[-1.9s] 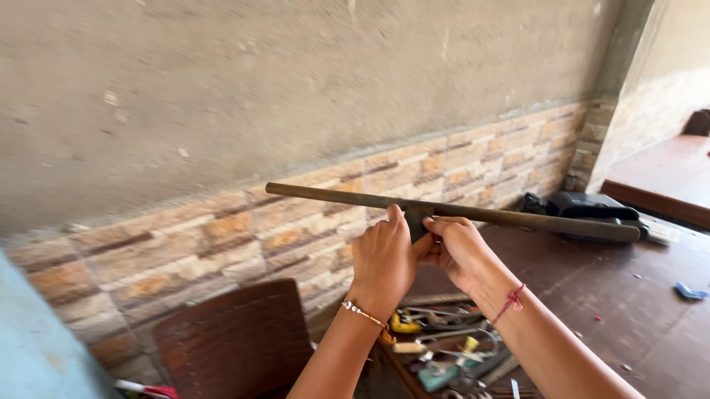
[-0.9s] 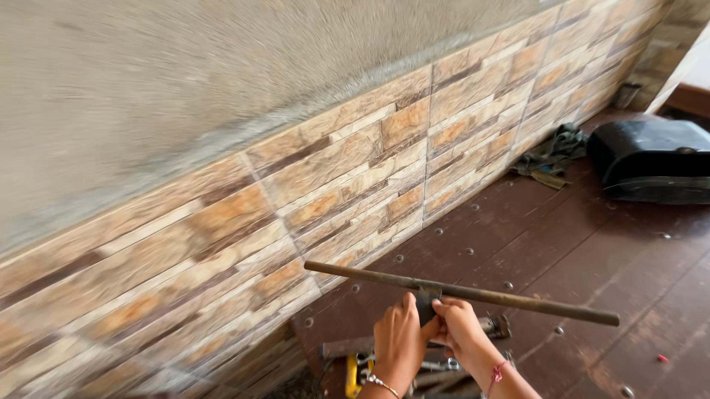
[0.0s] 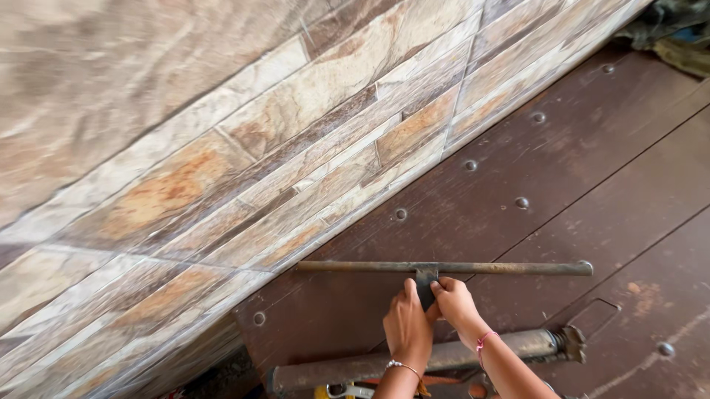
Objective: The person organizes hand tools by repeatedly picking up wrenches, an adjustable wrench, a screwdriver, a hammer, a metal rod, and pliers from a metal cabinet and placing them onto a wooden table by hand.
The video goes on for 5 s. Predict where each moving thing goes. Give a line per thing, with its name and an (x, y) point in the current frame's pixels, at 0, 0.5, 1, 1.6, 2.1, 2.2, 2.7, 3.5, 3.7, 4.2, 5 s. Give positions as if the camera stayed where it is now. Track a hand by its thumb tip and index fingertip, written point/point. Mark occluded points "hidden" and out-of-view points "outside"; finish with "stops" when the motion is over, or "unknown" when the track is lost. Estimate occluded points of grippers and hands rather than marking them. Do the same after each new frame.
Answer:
left hand: (441, 305)/(414, 292) (434, 308)/(412, 296) (420, 290)/(394, 273) outside unknown
right hand: (433, 282)/(425, 289) (430, 286)/(430, 294) (446, 279)/(445, 267) unknown

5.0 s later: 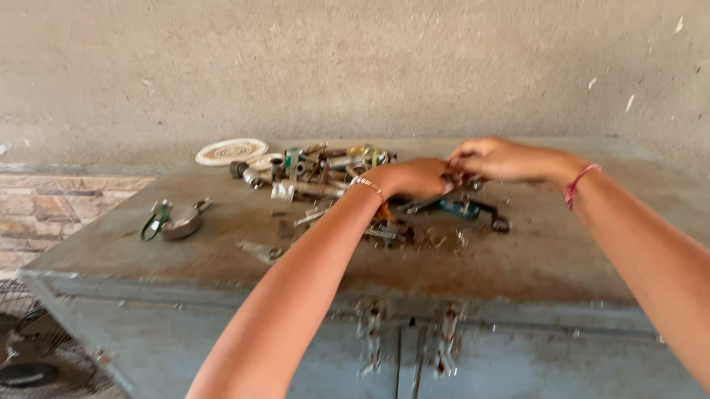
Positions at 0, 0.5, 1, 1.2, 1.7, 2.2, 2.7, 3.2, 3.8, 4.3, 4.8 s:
small tarnished open-end wrench: hidden (440, 181) (397, 133) (402, 142) (400, 145) (416, 156) (414, 166) (403, 161) (423, 170) (421, 158) (456, 150)
shiny silver open-end wrench: (430, 202) (430, 202) (430, 202) (430, 202) (432, 201) (460, 110) (418, 149) (396, 144) (418, 159) (421, 154) (452, 142)
dark steel open-end wrench: hidden (467, 191) (467, 191) (467, 191) (467, 191) (467, 191) (467, 191) (469, 186) (462, 150) (461, 136) (519, 132)
left hand: (448, 189)/(458, 185) (441, 195)/(440, 190) (402, 114)/(399, 117) (403, 124)/(405, 126) (402, 126)/(392, 127) (415, 135)/(422, 140) (414, 137)/(425, 147) (392, 131)/(402, 137) (419, 140)/(434, 153) (406, 115)/(436, 144) (431, 89)/(474, 131)
right hand: (455, 163)/(448, 164) (484, 182)/(458, 175) (479, 190)/(448, 182) (458, 156)/(449, 150) (446, 189)/(450, 188) (470, 127)/(460, 130) (455, 153)/(440, 144) (465, 195)/(454, 187) (452, 145)/(443, 148) (459, 126)/(442, 135) (508, 121)/(482, 118)

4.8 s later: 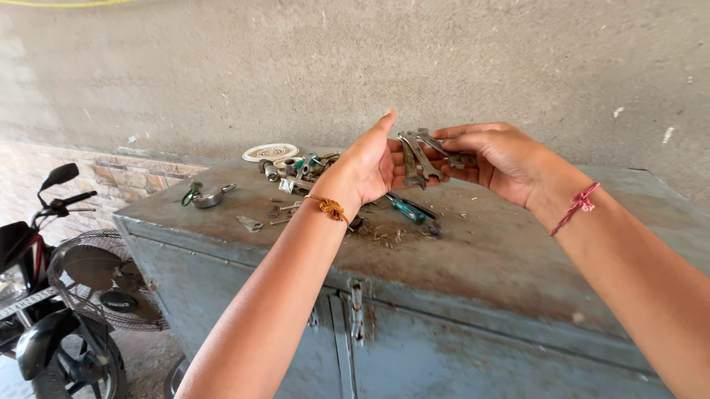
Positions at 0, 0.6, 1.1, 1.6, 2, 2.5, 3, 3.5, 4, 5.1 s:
small tarnished open-end wrench: (409, 163) (509, 233) outside hidden hidden hidden outside outside hidden hidden
shiny silver open-end wrench: (422, 157) (546, 236) outside hidden hidden hidden outside outside hidden hidden
dark steel open-end wrench: (442, 150) (624, 257) hidden hidden hidden hidden outside outside hidden hidden
left hand: (388, 109)/(428, 148) (476, 134)/(542, 207) outside unknown
right hand: (449, 141)/(436, 137) (599, 215)/(551, 197) outside unknown

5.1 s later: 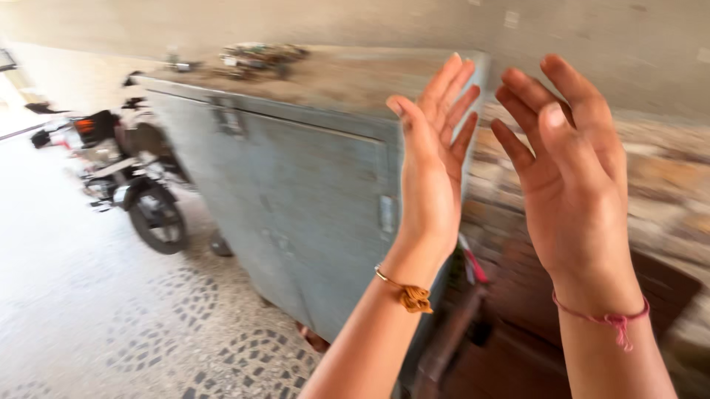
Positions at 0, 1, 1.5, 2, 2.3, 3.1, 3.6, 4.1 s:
black offset ring spanner: hidden (273, 61) (273, 61) (274, 51) (273, 32) outside outside outside
left hand: (392, 103)/(455, 53) outside (308, 61)/(318, 63) (309, 78)/(319, 78) (310, 68)/(315, 66) (290, 10)/(297, 2) (369, 27)/outside (691, 114)/outside
right hand: (556, 111)/(547, 61) (263, 20)/(277, 32) (305, 76)/(319, 79) (319, 73)/(325, 74) (327, 44)/(330, 48) (334, 11)/(327, 4) (412, 4)/(413, 5) outside

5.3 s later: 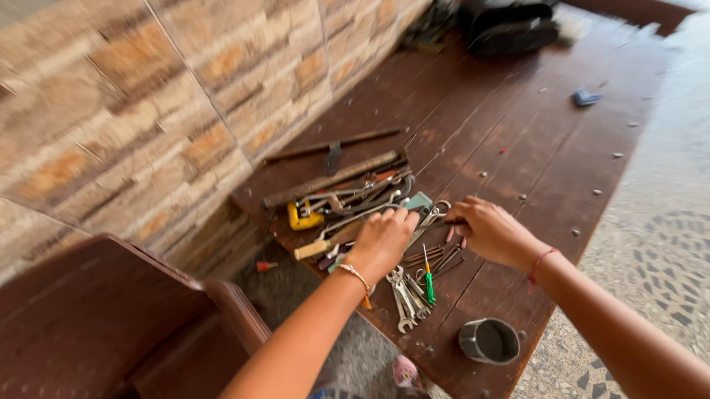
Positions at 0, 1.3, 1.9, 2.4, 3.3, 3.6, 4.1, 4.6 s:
black offset ring spanner: (433, 224) (414, 252) hidden hidden hidden hidden hidden hidden
left hand: (395, 234)/(408, 224) (395, 265)/(394, 250) (222, 232)/(218, 212) unknown
right hand: (459, 226)/(448, 221) (429, 246)/(422, 245) (275, 190)/(268, 189) unknown

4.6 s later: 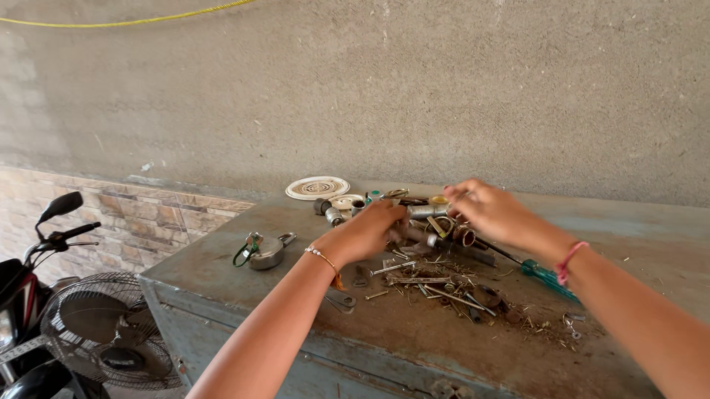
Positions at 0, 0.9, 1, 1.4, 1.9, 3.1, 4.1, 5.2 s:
pliers with pale handles: (413, 233) (456, 151) (465, 145) (620, 124) outside hidden hidden hidden
left hand: (392, 240)/(402, 228) (404, 182)/(407, 181) (417, 181)/(418, 180) (552, 181)/(553, 186) outside unknown
right hand: (446, 193)/(450, 197) (459, 196)/(438, 193) (453, 209)/(439, 200) (595, 190)/(586, 205) outside unknown

